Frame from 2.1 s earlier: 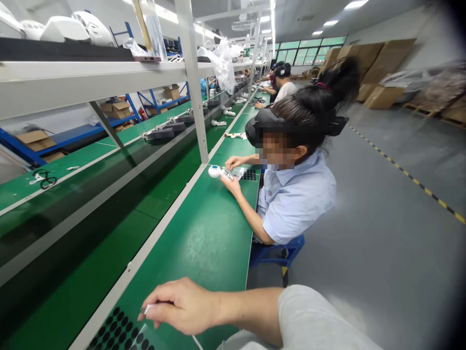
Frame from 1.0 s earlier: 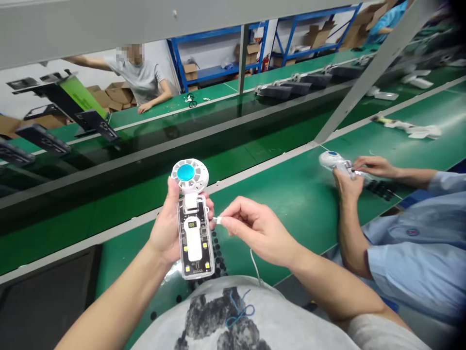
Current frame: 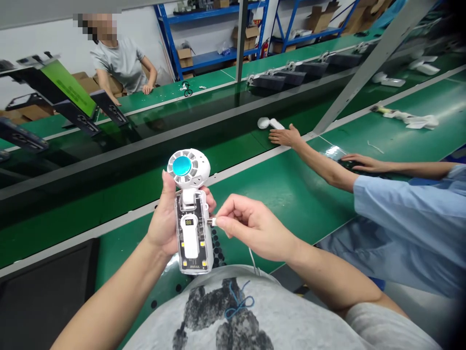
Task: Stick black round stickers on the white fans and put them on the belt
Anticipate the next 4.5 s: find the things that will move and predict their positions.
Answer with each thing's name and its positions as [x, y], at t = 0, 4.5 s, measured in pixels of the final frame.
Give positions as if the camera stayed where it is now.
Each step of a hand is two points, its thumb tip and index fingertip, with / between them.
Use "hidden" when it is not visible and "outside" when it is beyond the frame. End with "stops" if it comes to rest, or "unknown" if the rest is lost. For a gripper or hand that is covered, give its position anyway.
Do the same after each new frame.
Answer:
white charging cable: [252, 259] [270, 248]
white handheld fan: [191, 212] [343, 146]
left hand: [166, 170]/[207, 192] [174, 222]/[173, 197]
right hand: [217, 221]/[222, 225] [255, 208]/[253, 206]

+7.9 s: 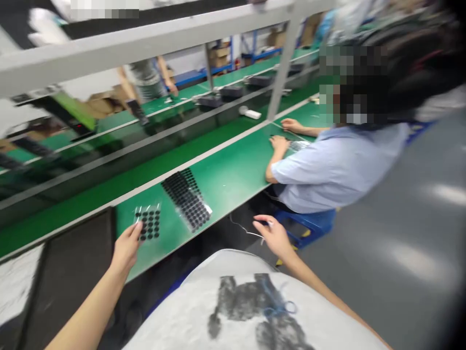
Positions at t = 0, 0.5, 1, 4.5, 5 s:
white charging cable: hidden [226, 239] [199, 207] hidden hidden
small sheet of black round stickers: [148, 223] [191, 215] [179, 155] hidden hidden
white handheld fan: hidden hidden outside outside [77, 154]
left hand: [142, 225]/[144, 225] [186, 211]/[189, 211] [170, 204]/[188, 206] [73, 194]/[63, 210] [92, 191]/[91, 184]

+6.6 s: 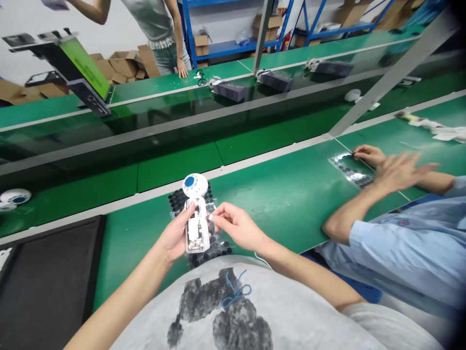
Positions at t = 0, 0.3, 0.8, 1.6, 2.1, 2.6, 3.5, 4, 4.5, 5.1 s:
white charging cable: [259, 258] [267, 263] [216, 228] [218, 229] [217, 233] [219, 222] [217, 237] [220, 240] [209, 229] [211, 235]
white handheld fan: [197, 214] [201, 215] [202, 220] [202, 221] [201, 223] [195, 221] [203, 227] [200, 226] [184, 222] [187, 221]
left hand: [197, 203]/[206, 205] [205, 208]/[207, 205] [204, 209]/[209, 214] [199, 214]/[206, 213] [195, 216]/[204, 214] [183, 202]/[208, 214] [200, 219]/[206, 221] [193, 215]/[205, 221] [170, 205]/[201, 221] [179, 217]/[197, 214]
right hand: [212, 218]/[213, 220] [214, 223]/[216, 226] [216, 227]/[219, 233] [218, 229]/[223, 241] [217, 234]/[222, 246] [224, 219]/[231, 237] [217, 243]/[225, 255] [219, 233]/[228, 250] [208, 233]/[206, 230] [212, 240]/[214, 242]

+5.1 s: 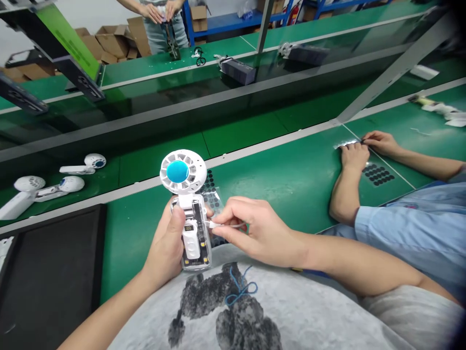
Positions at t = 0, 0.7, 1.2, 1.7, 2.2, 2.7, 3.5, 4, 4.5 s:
white charging cable: [216, 225] [217, 234] [213, 227] [218, 236] [225, 247] [271, 246] [247, 203] [251, 208] [263, 230]
white handheld fan: [190, 211] [196, 218] [194, 218] [196, 217] [207, 228] [171, 225] [155, 225] stops
white handheld fan: [86, 164] [86, 164] [86, 164] [86, 164] [86, 164] [86, 164] [136, 147] [155, 137] [202, 181]
left hand: [181, 207]/[200, 203] [191, 222]/[202, 210] [186, 214]/[204, 216] [191, 226]/[199, 209] [203, 230]/[211, 222] [169, 216]/[180, 222] [138, 162]/[132, 154] [165, 137]/[167, 143] [206, 175]/[212, 181]
right hand: [216, 230]/[218, 232] [217, 235]/[221, 247] [214, 230]/[222, 244] [217, 245]/[227, 253] [224, 255]/[239, 263] [229, 219]/[244, 230] [225, 184]/[224, 191] [227, 175]/[225, 180] [217, 192]/[217, 197]

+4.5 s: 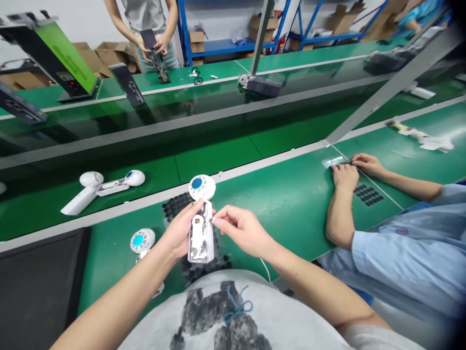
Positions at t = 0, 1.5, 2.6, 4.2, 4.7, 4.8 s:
white charging cable: [265, 267] [301, 250] [260, 241] hidden hidden hidden
white handheld fan: [202, 219] [199, 197] [251, 175] stops
white handheld fan: [122, 182] [122, 182] [175, 171] [184, 185] [205, 160] [205, 160]
white handheld fan: [83, 193] [83, 193] [83, 193] [83, 193] [83, 193] [134, 162]
left hand: [204, 201]/[210, 207] [208, 193]/[204, 195] [186, 169]/[183, 171] [191, 173]/[189, 173] [176, 155]/[167, 153] [173, 160]/[163, 161]
right hand: [215, 221]/[215, 225] [284, 210]/[284, 218] [232, 202]/[231, 208] unknown

